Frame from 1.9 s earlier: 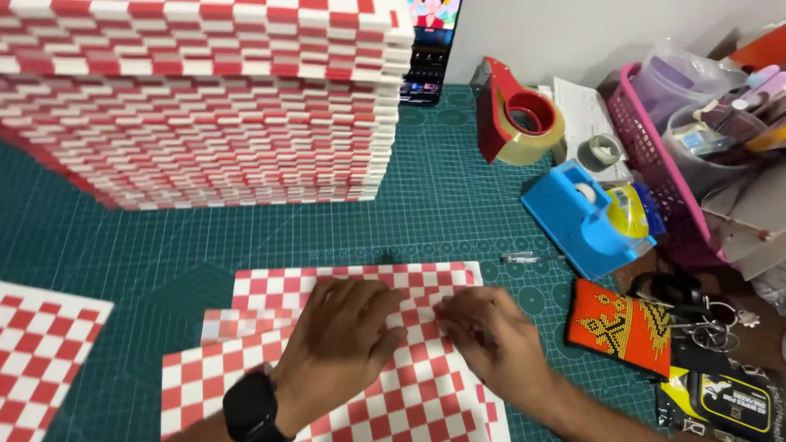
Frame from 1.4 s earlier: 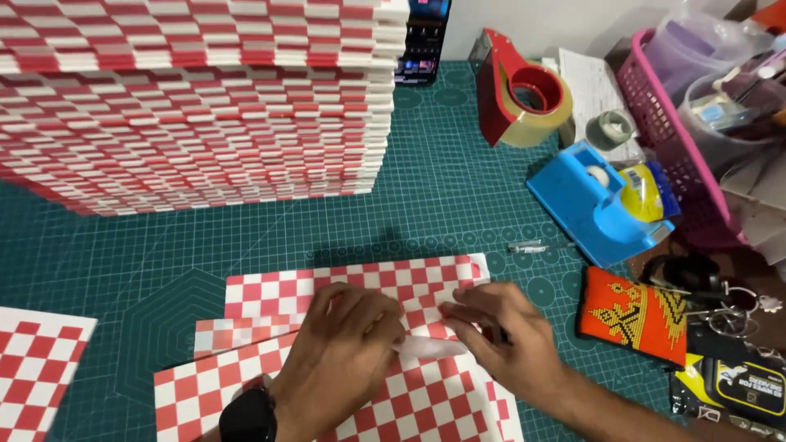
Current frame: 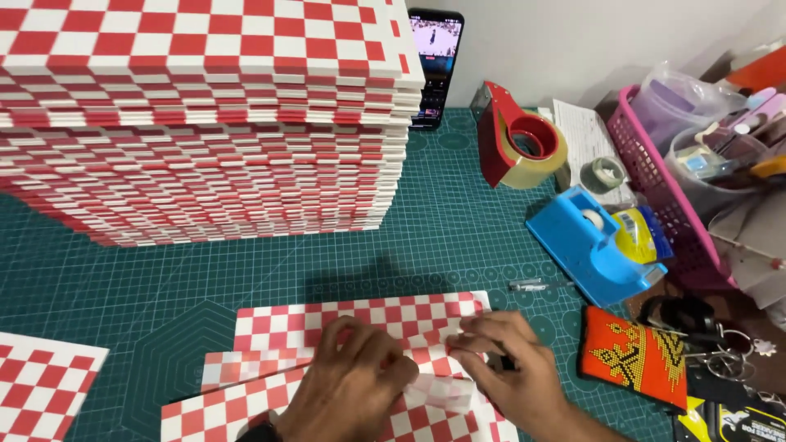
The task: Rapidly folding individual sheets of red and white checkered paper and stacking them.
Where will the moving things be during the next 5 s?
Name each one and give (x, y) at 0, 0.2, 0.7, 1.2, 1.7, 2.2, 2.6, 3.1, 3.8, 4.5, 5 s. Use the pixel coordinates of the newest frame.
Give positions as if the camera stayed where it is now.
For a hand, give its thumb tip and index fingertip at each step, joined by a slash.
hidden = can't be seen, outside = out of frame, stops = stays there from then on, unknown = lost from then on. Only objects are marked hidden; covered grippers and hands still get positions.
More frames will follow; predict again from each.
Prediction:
left hand: (386, 374)/(397, 374) (385, 367)/(395, 372) (400, 375)/(398, 369) (383, 361)/(400, 369) (391, 362)/(404, 366) (405, 367)/(403, 363) (385, 359)/(395, 371) (381, 364)/(400, 372) (404, 372)/(403, 368) (404, 361)/(400, 368) (402, 360)/(400, 371)
right hand: (456, 357)/(465, 326) (469, 360)/(477, 332) (469, 358)/(474, 326) (470, 355)/(472, 331) (464, 356)/(467, 331) (462, 351)/(465, 323) (473, 355)/(470, 338) (473, 353)/(472, 335) (457, 348)/(456, 332) (463, 360)/(472, 340) (463, 359)/(471, 336)

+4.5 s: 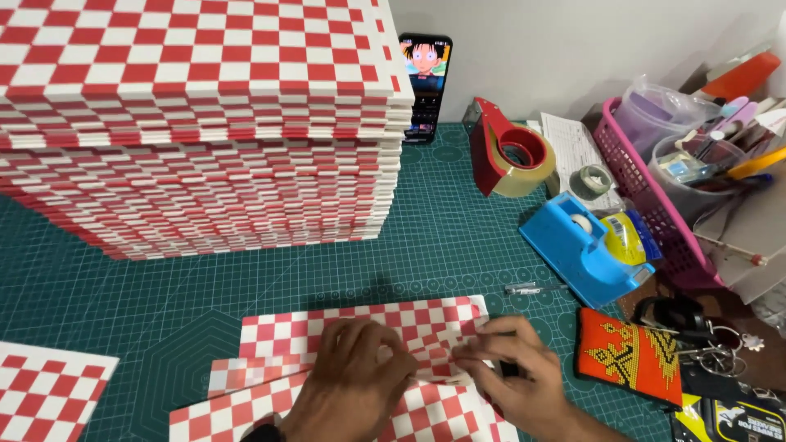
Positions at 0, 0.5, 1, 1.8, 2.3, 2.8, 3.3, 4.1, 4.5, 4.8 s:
left hand: (406, 364)/(402, 370) (404, 362)/(401, 373) (399, 363)/(401, 373) (403, 367)/(403, 371) (384, 360)/(398, 373) (392, 365)/(403, 368) (383, 368)/(401, 373) (386, 360)/(399, 372) (381, 362)/(400, 374) (390, 364)/(401, 373)
right hand: (462, 362)/(470, 342) (462, 361)/(469, 338) (461, 360)/(465, 339) (461, 353)/(463, 330) (464, 353)/(461, 330) (467, 356)/(469, 320) (467, 361)/(478, 324) (458, 357)/(462, 330) (462, 354)/(464, 322) (464, 364)/(471, 338)

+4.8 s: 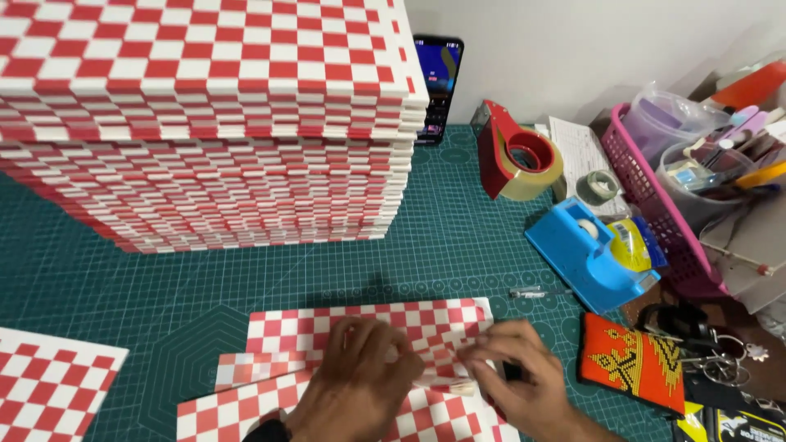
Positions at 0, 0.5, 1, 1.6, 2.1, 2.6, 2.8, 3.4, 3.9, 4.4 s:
left hand: (394, 363)/(406, 373) (396, 361)/(406, 374) (394, 362)/(402, 377) (398, 365)/(407, 369) (392, 366)/(403, 372) (392, 366)/(404, 375) (396, 366)/(410, 367) (397, 361)/(407, 373) (403, 365)/(408, 367) (412, 365)/(409, 366)

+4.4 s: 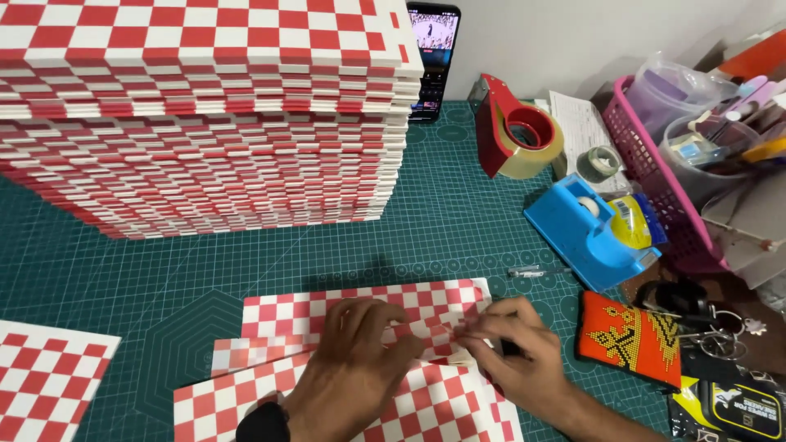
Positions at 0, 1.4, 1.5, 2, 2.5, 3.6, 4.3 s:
left hand: (410, 348)/(407, 350) (417, 350)/(405, 353) (422, 353)/(403, 355) (393, 349)/(405, 352) (396, 346)/(405, 354) (391, 346)/(407, 352) (389, 347)/(408, 349)

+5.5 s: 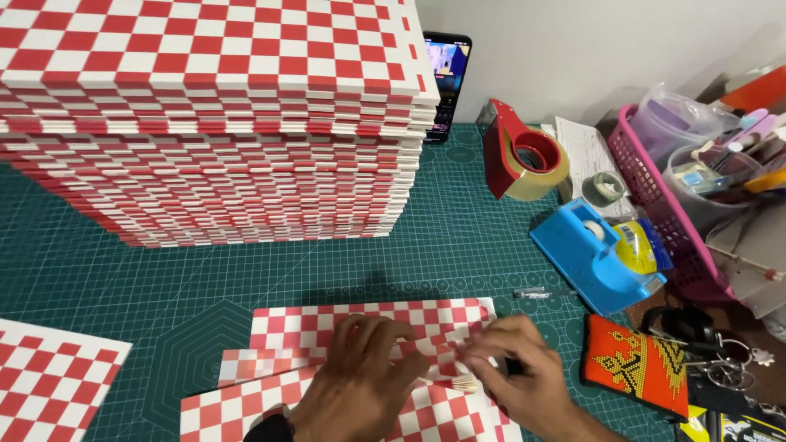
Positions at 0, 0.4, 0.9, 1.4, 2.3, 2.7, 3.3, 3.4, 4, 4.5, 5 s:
left hand: (397, 362)/(413, 367) (404, 364)/(410, 371) (408, 369)/(414, 371) (411, 369)/(414, 366) (399, 363)/(414, 365) (398, 360)/(412, 368) (402, 366)/(414, 372) (411, 374)/(417, 370) (426, 382)/(416, 367) (417, 372)/(415, 370) (409, 367)/(411, 375)

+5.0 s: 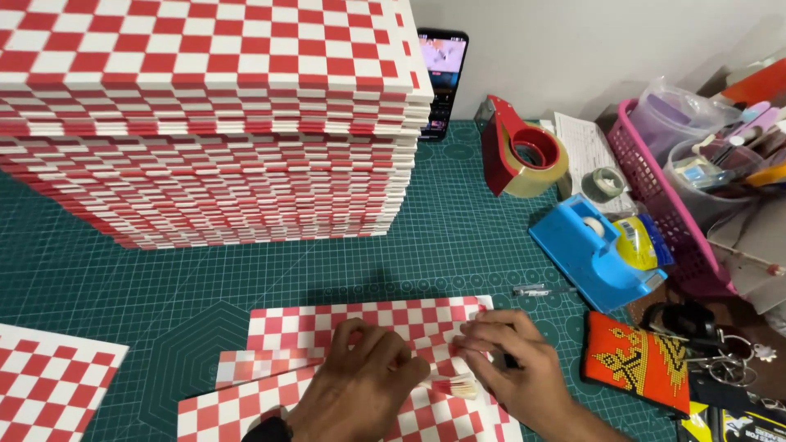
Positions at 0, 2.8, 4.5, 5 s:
bundle of red and white checkered sheets: (381, 427) outside (363, 435) outside
bundle of red and white checkered sheets: (45, 388) (45, 388) outside hidden
right hand: (466, 355)/(463, 335) (578, 388)/(489, 368) (481, 367)/(470, 338) (482, 385)/(453, 368)

